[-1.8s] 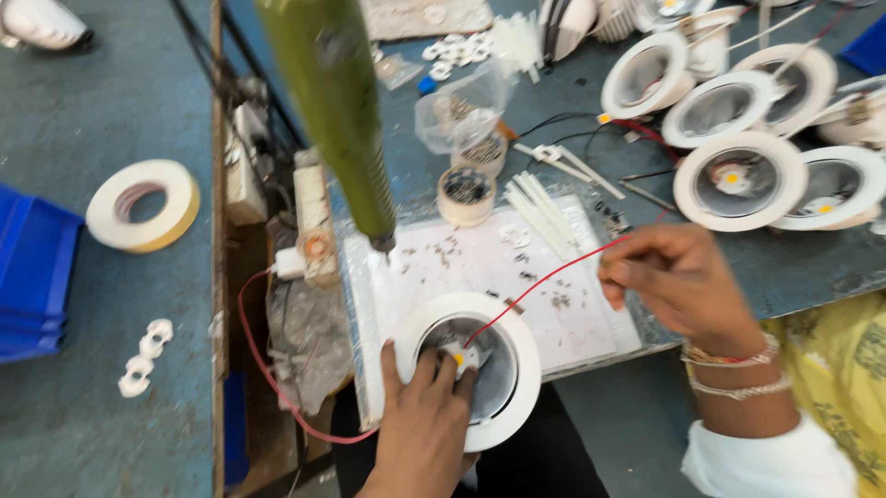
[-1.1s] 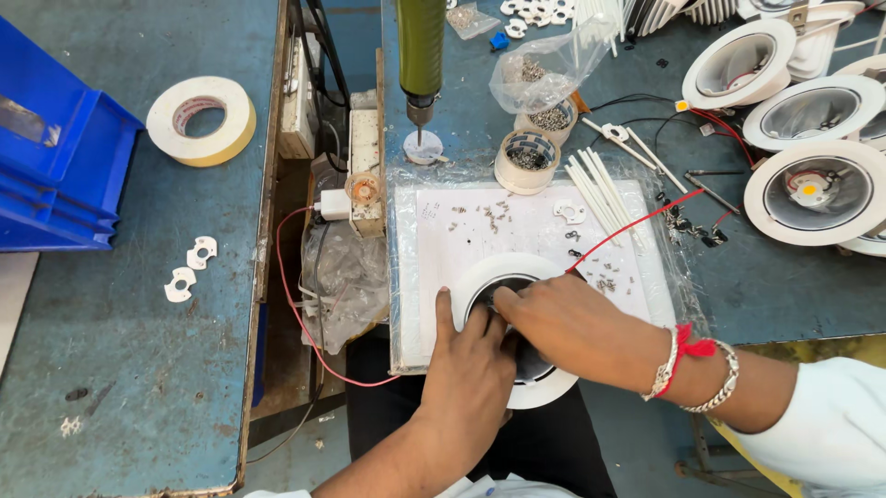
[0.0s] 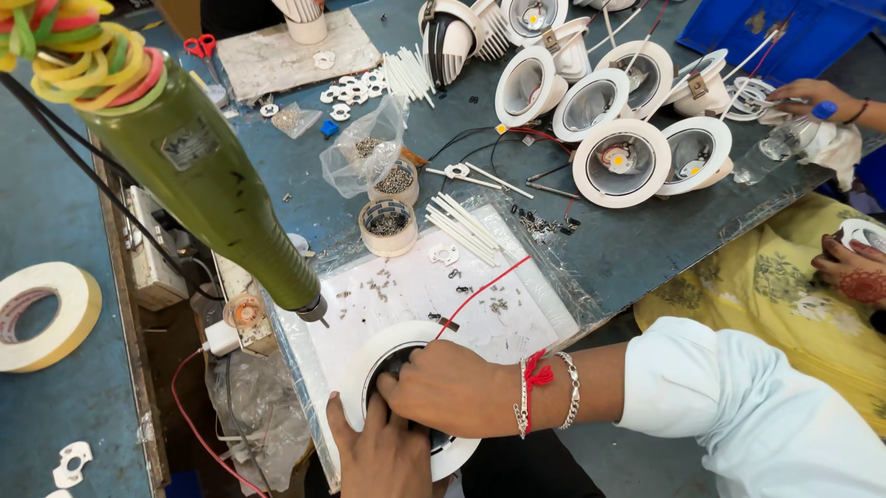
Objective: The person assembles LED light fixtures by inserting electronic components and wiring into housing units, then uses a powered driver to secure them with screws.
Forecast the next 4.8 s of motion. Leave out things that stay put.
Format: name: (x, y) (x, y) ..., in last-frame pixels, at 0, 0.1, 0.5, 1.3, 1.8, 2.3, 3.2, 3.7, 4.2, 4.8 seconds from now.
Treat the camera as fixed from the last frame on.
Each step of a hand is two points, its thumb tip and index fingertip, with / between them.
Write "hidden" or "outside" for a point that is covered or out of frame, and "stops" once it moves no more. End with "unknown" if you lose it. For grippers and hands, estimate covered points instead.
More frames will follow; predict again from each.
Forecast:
green electric screwdriver: (208, 187) (208, 187) (208, 187) (208, 187) (208, 187) (208, 187) (306, 204) (383, 217) (488, 295) (478, 298)
left hand: (423, 461)/(418, 410) (421, 444)/(419, 403) (424, 456)/(409, 406) (413, 466)/(402, 435) (408, 461)/(405, 440) (410, 460)/(403, 435) (413, 469)/(407, 401) (411, 471)/(402, 400) (402, 461)/(400, 404) (398, 452)/(399, 408)
right hand: (417, 409)/(411, 388) (418, 408)/(410, 386) (410, 405)/(391, 377) (421, 396)/(403, 374) (418, 398)/(394, 372) (419, 399)/(401, 375) unknown

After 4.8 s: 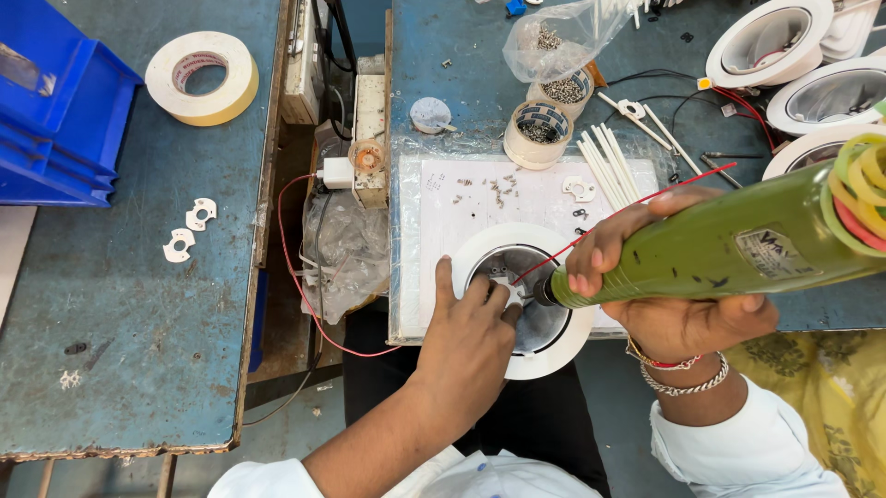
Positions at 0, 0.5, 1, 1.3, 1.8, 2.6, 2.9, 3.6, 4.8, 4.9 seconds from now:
green electric screwdriver: (720, 246) (711, 243) (685, 274) (675, 271) (670, 273) (658, 274) (662, 278) (565, 35) stops
left hand: (488, 350)/(503, 314) (489, 350)/(502, 314) (489, 348)/(505, 312) (489, 349)/(509, 304) (488, 366)/(513, 304) (484, 357)/(513, 309) (485, 357)/(513, 308) (526, 410)/(533, 309) (470, 277)/(471, 234) (468, 278)/(471, 236)
right hand: (765, 294)/(659, 200) (754, 294)/(650, 206) (708, 326)/(614, 235) (704, 324)/(606, 234) (690, 332)/(592, 238) (693, 333)/(586, 238) (696, 336)/(589, 246) (694, 179)/(692, 171) (496, 309)/(479, 306) (491, 310)/(480, 306)

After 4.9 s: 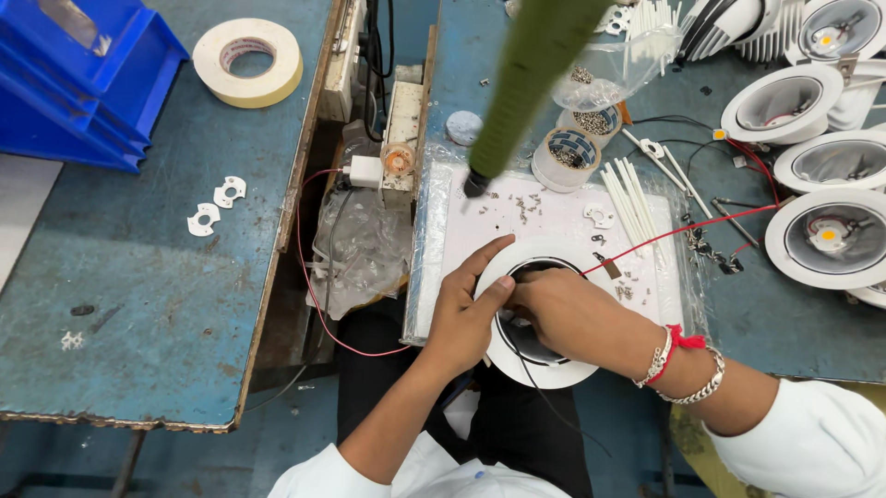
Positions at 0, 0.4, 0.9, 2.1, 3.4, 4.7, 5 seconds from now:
green electric screwdriver: (533, 69) (533, 69) (533, 69) (765, 182) (663, 283) outside outside
red lead wire: (667, 235) (667, 235) (667, 235) (667, 235) (667, 235) (632, 243) (627, 256)
left hand: (509, 279)/(514, 240) (508, 279)/(513, 238) (506, 279)/(515, 239) (505, 278)/(509, 240) (506, 277)/(509, 241) (514, 285)/(529, 263) (520, 274)/(517, 254)
right hand: (523, 315)/(512, 310) (532, 313)/(515, 308) (527, 313)/(526, 310) (704, 248)/(683, 148) (689, 334)/(575, 268) (619, 256)/(623, 246) (623, 237)/(625, 204)

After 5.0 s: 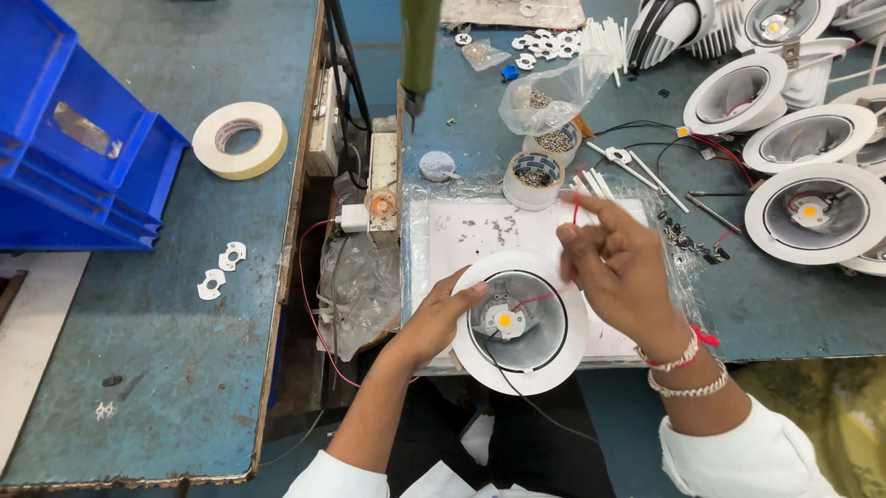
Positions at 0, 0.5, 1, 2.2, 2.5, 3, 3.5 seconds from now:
red lead wire: (570, 256) (511, 289) (503, 283) (529, 208) (499, 238) stops
black lead wire: (521, 396) (521, 396) (521, 396) (521, 396) (521, 396) (541, 348) (524, 348)
left hand: (483, 288)/(484, 270) (479, 277)/(489, 265) (477, 274)/(481, 261) (479, 284)/(494, 270) (483, 297)/(495, 279) (475, 268)/(480, 273) (473, 275)/(482, 277)
right hand: (558, 239)/(558, 210) (516, 303)/(531, 304) (504, 300)/(515, 302) (543, 156)/(536, 168) (555, 288)/(541, 267) (545, 301)/(540, 296) (538, 319)/(533, 313)

